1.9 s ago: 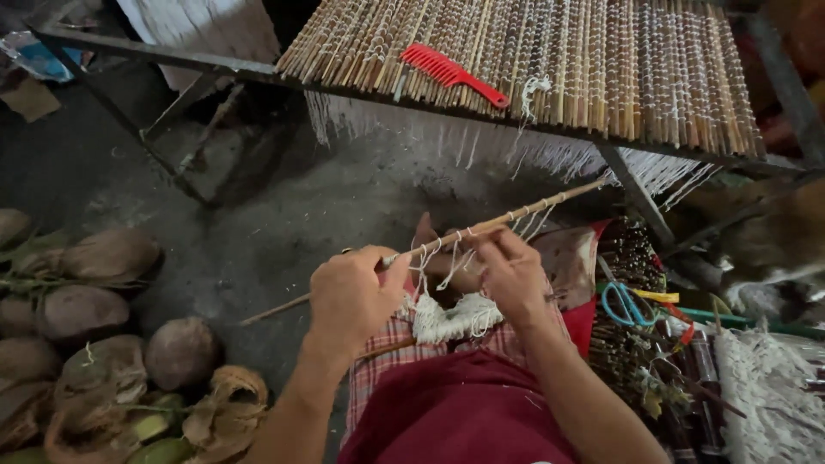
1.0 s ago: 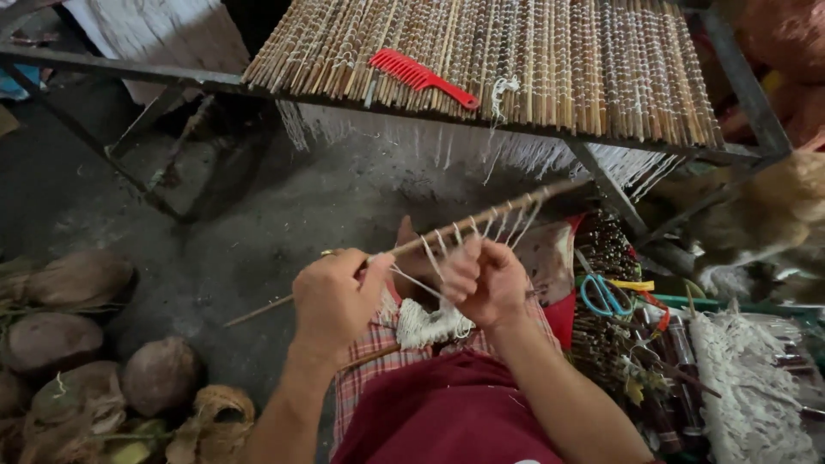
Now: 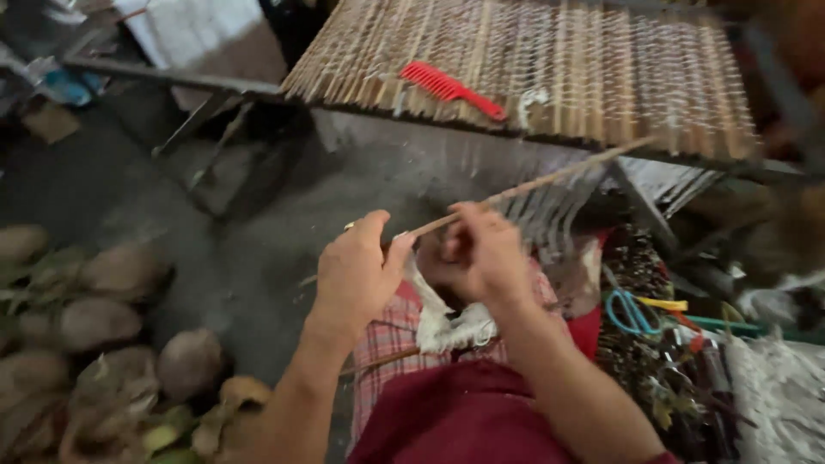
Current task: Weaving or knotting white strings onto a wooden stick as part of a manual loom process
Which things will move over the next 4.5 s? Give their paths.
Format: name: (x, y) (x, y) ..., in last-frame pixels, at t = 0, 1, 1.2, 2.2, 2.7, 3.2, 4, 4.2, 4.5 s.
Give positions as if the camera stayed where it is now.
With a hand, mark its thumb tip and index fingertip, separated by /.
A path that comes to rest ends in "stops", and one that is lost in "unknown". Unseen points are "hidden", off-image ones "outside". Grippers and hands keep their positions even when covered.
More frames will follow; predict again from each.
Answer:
light wooden stick with hanging white strings: (474, 208) (486, 217) (486, 221) (487, 221) (487, 230) (488, 221) (516, 224) (524, 217) (516, 215)
left hand: (411, 238)/(385, 217) (414, 250)/(384, 268) (413, 251)/(386, 273) (423, 258)/(390, 277) (413, 257)/(394, 270) (405, 260)/(388, 278) (415, 263)/(395, 276) (414, 262)/(385, 281) (412, 256)/(375, 275)
right hand: (456, 207)/(448, 217) (456, 238)/(450, 242) (443, 253)/(442, 257) (469, 236)/(471, 246) (428, 273)/(432, 277) (461, 249)/(454, 255) (499, 258)/(496, 268) (509, 249)/(504, 253) (519, 250)/(508, 260)

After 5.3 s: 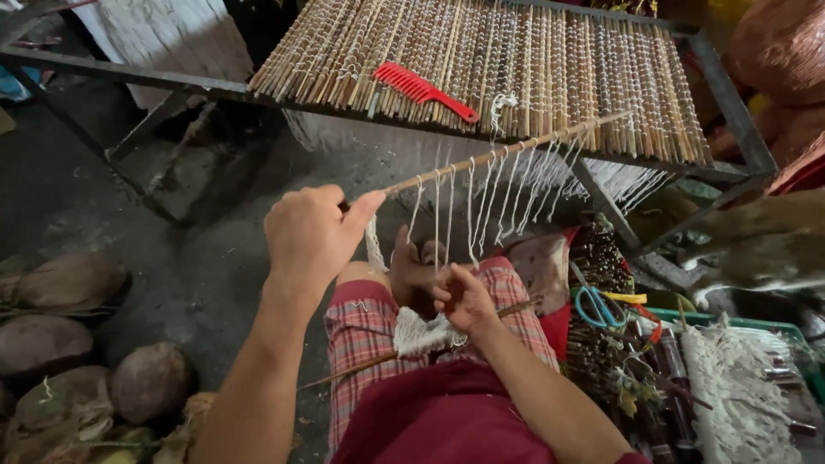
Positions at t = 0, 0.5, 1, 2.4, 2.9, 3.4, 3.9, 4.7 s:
light wooden stick with hanging white strings: (470, 162) (474, 167) (481, 166) (492, 209) (487, 206) (490, 206) (487, 193) (501, 188)
small bunch of white strings: (374, 242) (391, 244) (390, 255) (406, 281) (411, 284) (402, 279) (396, 272) (400, 263)
left hand: (376, 196)/(342, 234) (379, 196)/(347, 233) (385, 200)/(354, 232) (409, 239)/(384, 260) (413, 242)/(377, 259) (395, 245)/(383, 255) (394, 238)/(382, 251) (397, 227)/(388, 240)
right hand: (453, 263)/(452, 279) (444, 262)/(447, 251) (436, 282)/(448, 267) (432, 246)/(430, 248) (448, 236)/(440, 240) (415, 262)/(414, 259) (422, 280)/(420, 279) (411, 266)/(408, 251)

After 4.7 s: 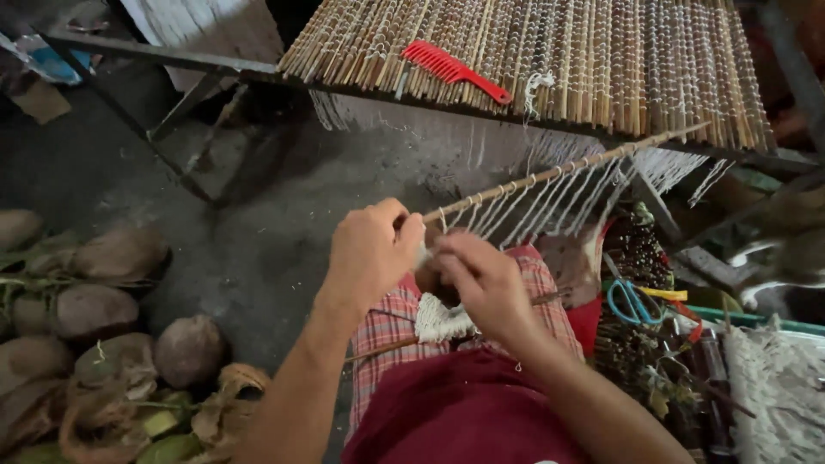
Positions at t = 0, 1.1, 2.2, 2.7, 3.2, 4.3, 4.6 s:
light wooden stick with hanging white strings: (528, 180) (530, 193) (532, 191) (537, 147) (537, 175) (466, 166) (451, 189)
small bunch of white strings: (420, 255) (432, 261) hidden (407, 273) (423, 282) (352, 257) (339, 271)
left hand: (418, 219)/(409, 231) (420, 231)/(416, 234) (412, 237)/(410, 220) (392, 215)/(392, 194) (408, 227)/(406, 209) (337, 218)/(320, 200) (329, 229)/(311, 203)
right hand: (432, 259)/(429, 244) (446, 248)/(442, 255) (430, 264)/(449, 261) (461, 316)/(471, 308) (460, 249)/(462, 202) (637, 143)/(645, 114) (606, 155)/(587, 136)

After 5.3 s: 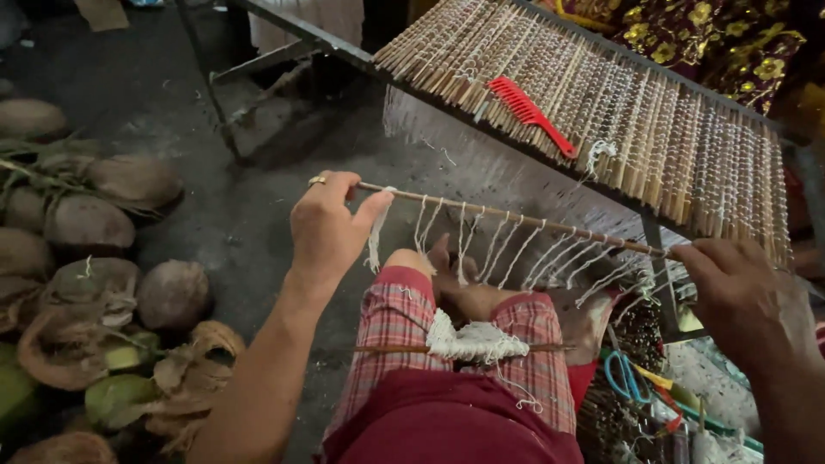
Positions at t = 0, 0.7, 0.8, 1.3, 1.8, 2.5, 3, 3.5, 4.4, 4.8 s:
light wooden stick with hanging white strings: (513, 217) (547, 221) (547, 228) (498, 168) outside outside outside (422, 1) (440, 2) hidden
small bunch of white strings: (378, 232) (415, 342) (398, 328) stops
left hand: (386, 198)/(358, 189) (408, 294)/(401, 296) (403, 241)/(394, 223) (362, 195)/(361, 197) outside outside (349, 31)/(339, 50) (360, 39)/(350, 56) (400, 40)/(374, 56) (399, 86)/(390, 64)
right hand: (705, 280)/(679, 245) (704, 292)/(700, 246) (709, 284)/(707, 245) (700, 237)/(729, 215) (506, 308)/(518, 302) (500, 315)/(509, 308) (503, 305)/(511, 299) (500, 308)/(509, 302) (508, 290)/(512, 286) (509, 285)/(517, 287)

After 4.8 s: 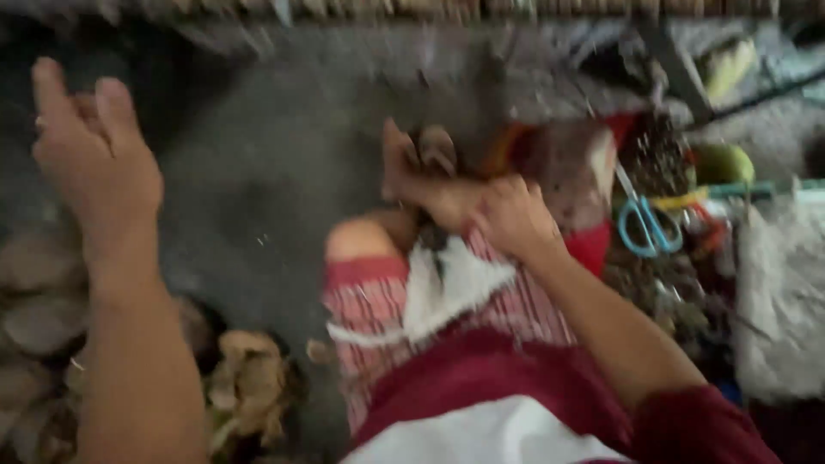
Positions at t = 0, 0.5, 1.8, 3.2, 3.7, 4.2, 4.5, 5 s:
dark brown wooden stick: hidden hidden hidden outside (680, 386) (679, 365) (560, 367) (547, 371)
small bunch of white strings: (365, 336) (365, 336) (365, 336) (365, 336) (365, 336) (344, 327) (388, 322) (382, 328)
left hand: (104, 86)/(47, 54) (312, 365)/(290, 340) (366, 346)/(357, 322) (538, 400)/(535, 387) (504, 400)/(503, 397) (402, 332)/(399, 328) (387, 328)/(388, 332) (372, 344)/(382, 337)
right hand: (474, 213)/(485, 202) (487, 237)/(494, 214) (620, 277)/(629, 269) unknown

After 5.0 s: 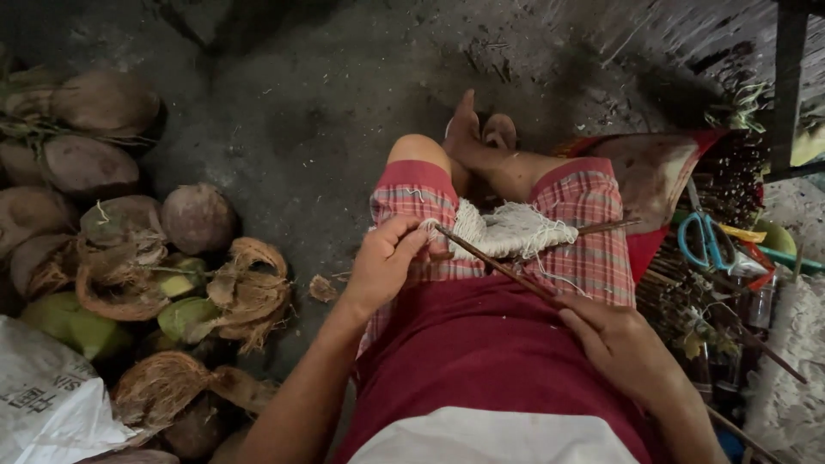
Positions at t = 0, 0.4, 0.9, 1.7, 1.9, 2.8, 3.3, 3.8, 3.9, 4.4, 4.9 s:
dark brown wooden stick: (586, 316) (599, 324) (545, 284) (770, 209) (769, 209) (574, 296) (595, 306) (594, 306) (594, 307) (602, 312) (568, 254)
small bunch of white strings: (429, 232) (446, 218) (491, 248) (751, 204) (709, 231) (610, 279) (612, 282) (611, 283) (611, 283) (612, 285) (568, 241)
single loose white string loop: (554, 280) (554, 280) (554, 280) (554, 280) (582, 301) (418, 209) (401, 203) (395, 210) (395, 210) (402, 214) hidden
left hand: (423, 233)/(432, 233) (447, 228)/(451, 213) (476, 255)/(503, 230) (541, 285)/(560, 289) (575, 303)/(587, 317) (413, 198)/(418, 176) (390, 186)/(390, 160) (383, 183)/(378, 152) (383, 185)/(384, 156) (389, 191)/(393, 166) (504, 283)/(551, 251)
right hand: (564, 317)/(552, 294) (575, 318)/(558, 294) (571, 335)/(559, 297) (735, 264)/(737, 244) (727, 280)/(731, 261) (615, 343)/(606, 317) (634, 350)/(623, 327) (636, 350)/(623, 325) (637, 351)/(624, 325) (645, 355)/(630, 327) (595, 288)/(582, 277)

